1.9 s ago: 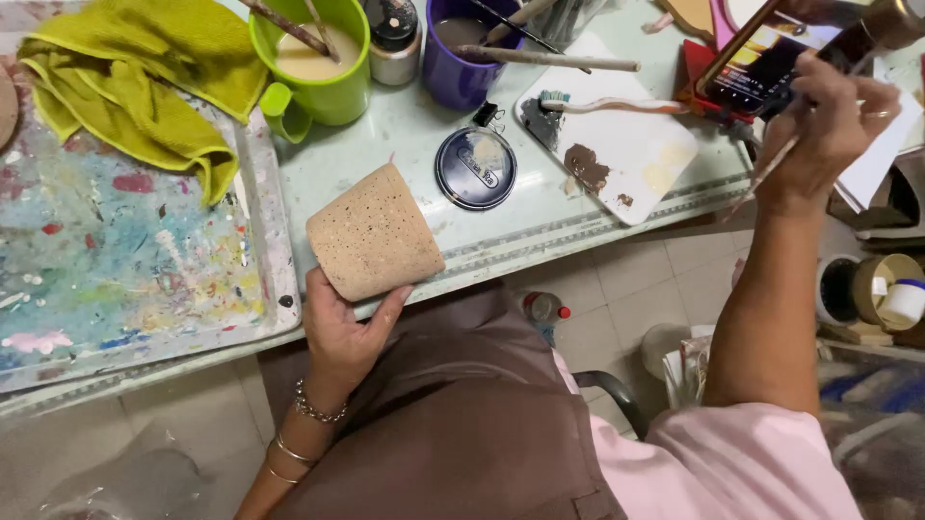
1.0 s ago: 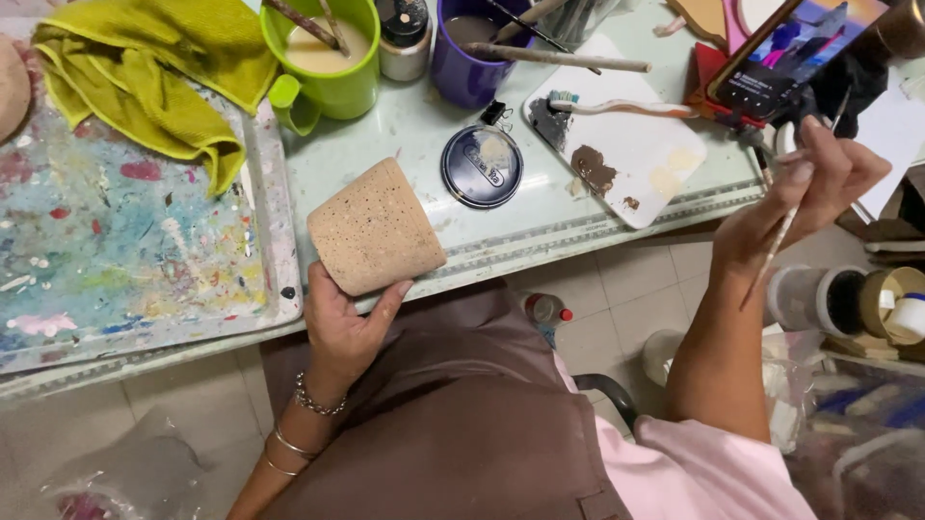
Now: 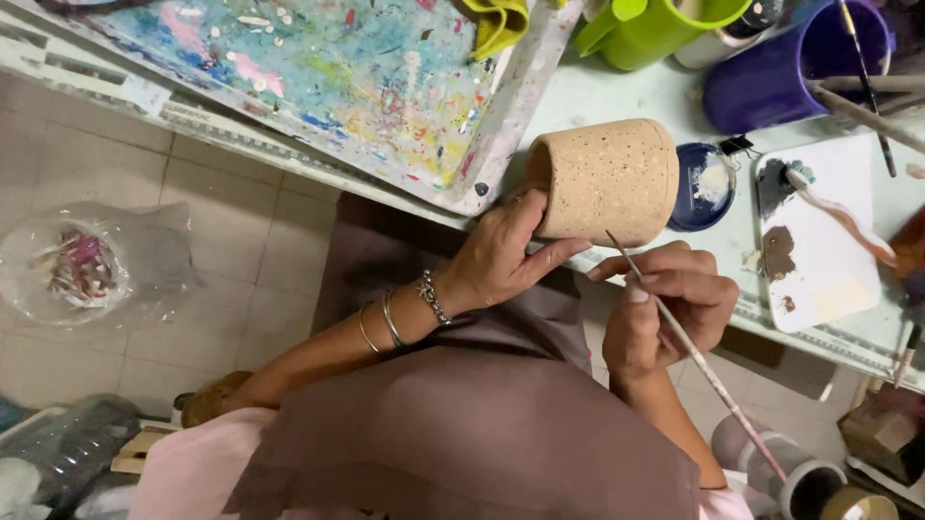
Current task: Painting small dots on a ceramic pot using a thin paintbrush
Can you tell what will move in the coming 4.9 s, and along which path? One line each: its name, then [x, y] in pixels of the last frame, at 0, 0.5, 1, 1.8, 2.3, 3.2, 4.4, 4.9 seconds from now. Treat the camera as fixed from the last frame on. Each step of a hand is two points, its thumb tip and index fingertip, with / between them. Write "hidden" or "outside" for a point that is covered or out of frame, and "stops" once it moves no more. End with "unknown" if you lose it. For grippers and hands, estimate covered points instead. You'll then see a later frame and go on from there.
thin white and pink paintbrush: [694, 354] [668, 340] [662, 335] [660, 333] [662, 333] [658, 335] stops
right hand: [635, 285]/[648, 288] [606, 271]/[632, 279] [603, 264]/[634, 275] [598, 257]/[632, 275] [601, 262]/[632, 277] [598, 260]/[630, 276] [599, 271]/[624, 283] [603, 268]/[625, 282]

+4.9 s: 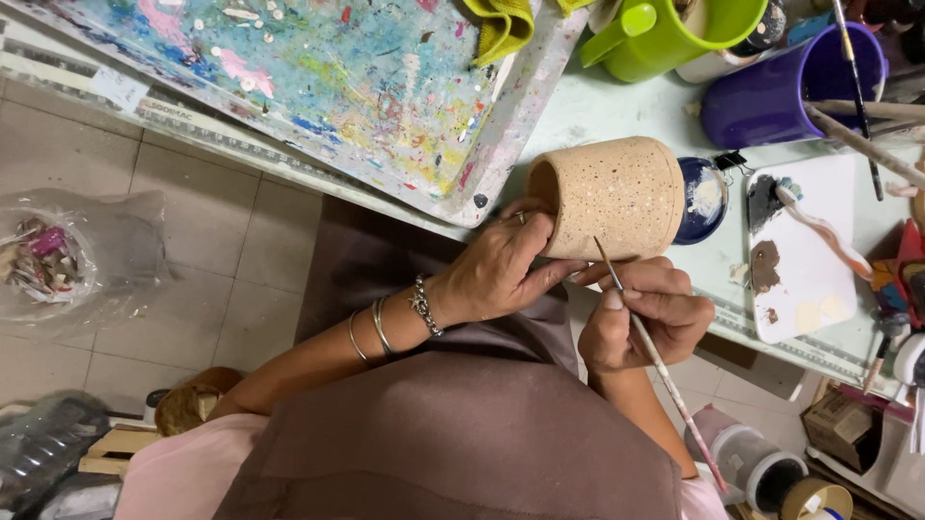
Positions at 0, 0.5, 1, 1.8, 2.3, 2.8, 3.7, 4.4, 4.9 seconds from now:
thin white and pink paintbrush: [659, 363] [656, 361] [664, 363] [670, 366] [683, 368] [686, 369] [702, 369] [710, 374] [711, 371]
right hand: [608, 289]/[628, 303] [602, 289]/[627, 301] [611, 292]/[635, 302] [609, 279]/[635, 300] [635, 285]/[658, 305] [636, 280]/[657, 302] [655, 280]/[676, 301] [668, 291]/[688, 309] [668, 282]/[686, 303]

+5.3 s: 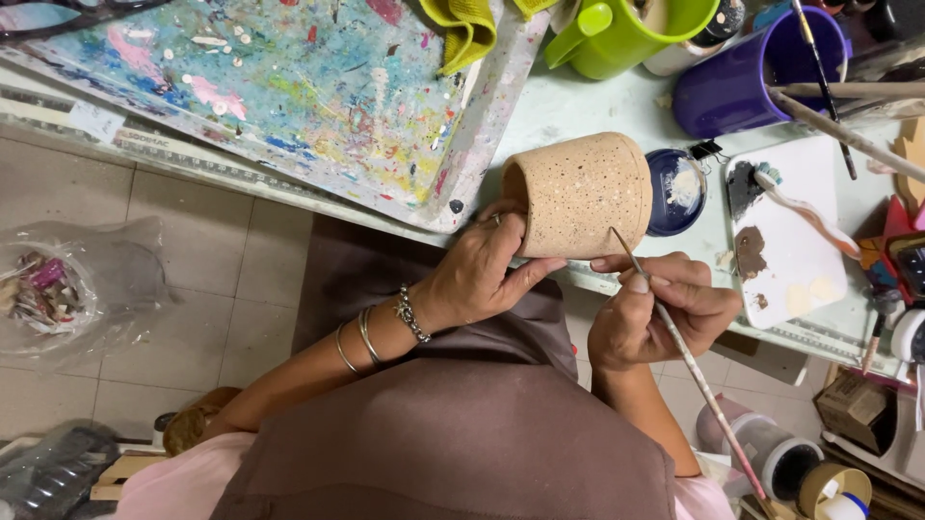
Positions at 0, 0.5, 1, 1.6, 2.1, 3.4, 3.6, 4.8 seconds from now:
speckled beige ceramic pot: [578, 195] [578, 195] [579, 194] [579, 195] [580, 195] [529, 191] [540, 191] [580, 189]
thin white and pink paintbrush: [688, 360] [701, 360] [700, 361] [691, 365] [697, 372] [789, 340] [790, 339] [690, 349]
left hand: [556, 264]/[525, 250] [558, 261]/[523, 250] [558, 264]/[523, 253] [557, 261]/[522, 250] [557, 262]/[523, 248] [512, 261]/[494, 209] [527, 256]/[509, 208] [560, 253]/[524, 240]
right hand: [640, 272]/[660, 292] [661, 273]/[679, 293] [658, 274]/[674, 293] [638, 276]/[660, 297] [653, 296]/[672, 312] [774, 277]/[774, 284] [770, 275]/[774, 283] [637, 273]/[660, 290]

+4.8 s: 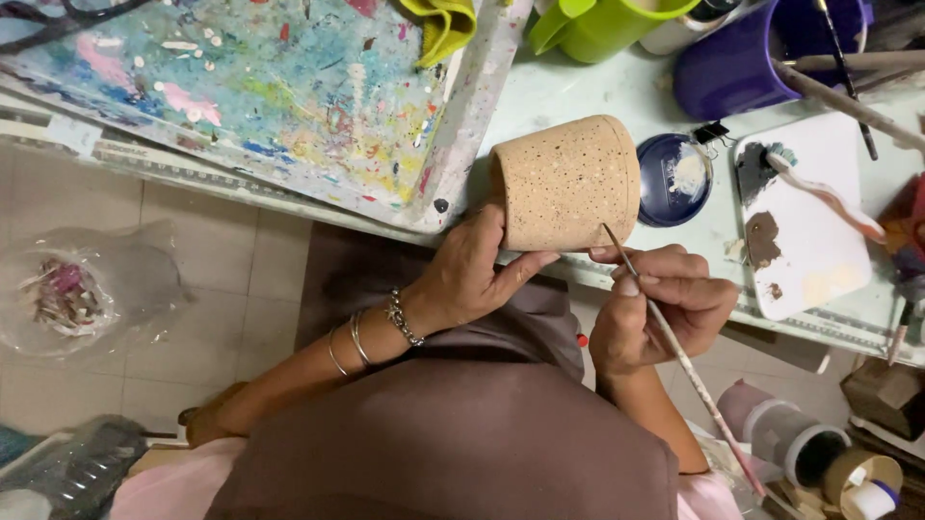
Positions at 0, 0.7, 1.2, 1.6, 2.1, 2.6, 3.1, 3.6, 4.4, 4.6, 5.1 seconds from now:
thin white and pink paintbrush: [682, 355] [681, 356] [676, 364] [646, 365] [648, 366] [650, 369] [655, 367] [657, 368] [655, 360] [654, 366] [634, 369]
right hand: [626, 275]/[652, 291] [632, 276]/[655, 291] [630, 294]/[652, 303] [588, 285]/[618, 300] [593, 278]/[620, 298] [596, 288]/[622, 303] [600, 282]/[626, 298] [612, 283]/[635, 297] [599, 272]/[623, 290] [599, 279]/[625, 295] [576, 287]/[602, 299]

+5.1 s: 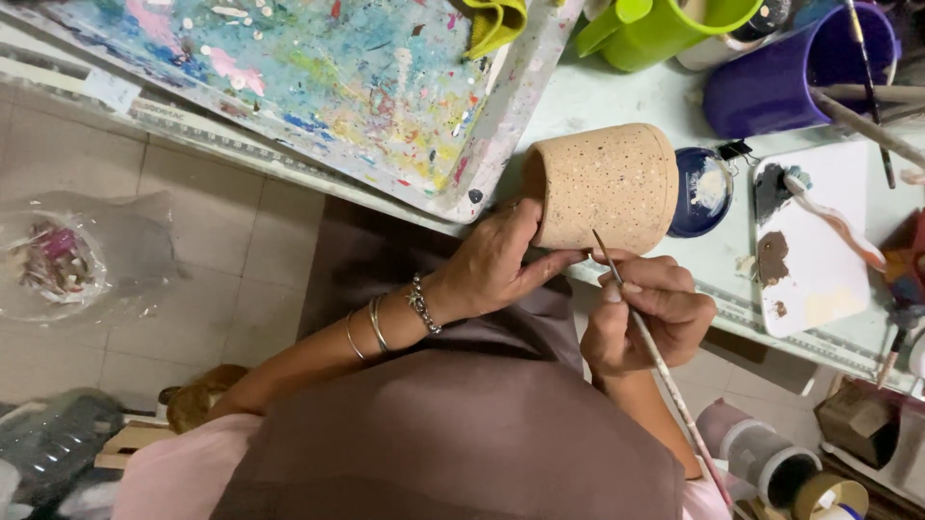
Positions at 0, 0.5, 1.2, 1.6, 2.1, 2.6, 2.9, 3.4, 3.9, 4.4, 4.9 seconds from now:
thin white and pink paintbrush: [661, 367] [655, 367] [646, 364] [648, 366] [643, 363] [639, 360] [644, 362] [662, 369] stops
right hand: [608, 284]/[632, 298] [604, 278]/[624, 294] [590, 280]/[612, 296] [594, 274]/[615, 295] [589, 274]/[610, 296] [588, 275]/[607, 297] [594, 277]/[613, 296] [612, 278]/[633, 300] [612, 275]/[632, 296] [602, 281]/[630, 301] [616, 276]/[638, 299]

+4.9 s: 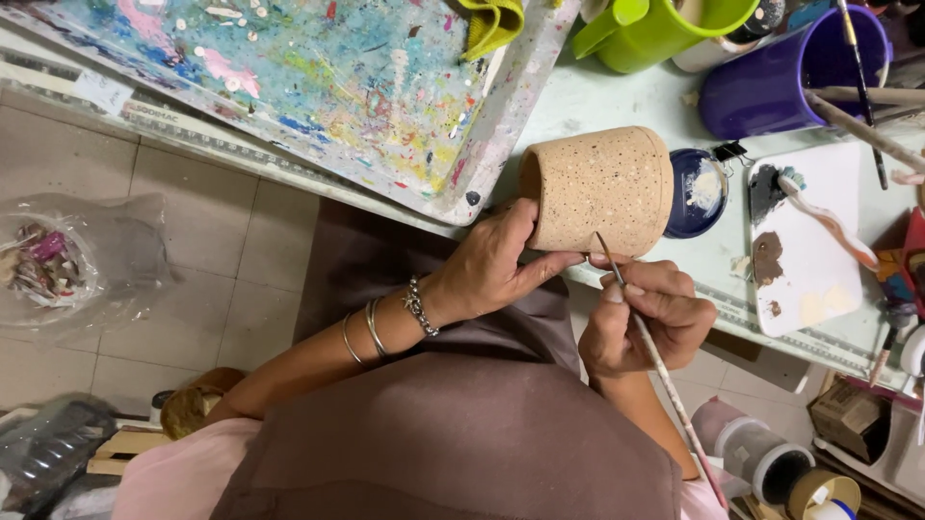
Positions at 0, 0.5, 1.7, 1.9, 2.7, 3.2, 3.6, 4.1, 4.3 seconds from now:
thin white and pink paintbrush: [661, 367] [657, 365] [669, 371] [676, 376] [695, 376] [698, 378] [700, 375] [700, 378] [686, 381]
right hand: [615, 279]/[637, 302] [609, 278]/[631, 300] [623, 282]/[644, 304] [631, 288]/[651, 311] [658, 284]/[677, 309] [665, 291]/[683, 316] [666, 286]/[684, 311] [659, 289]/[679, 311] [638, 291]/[660, 313]

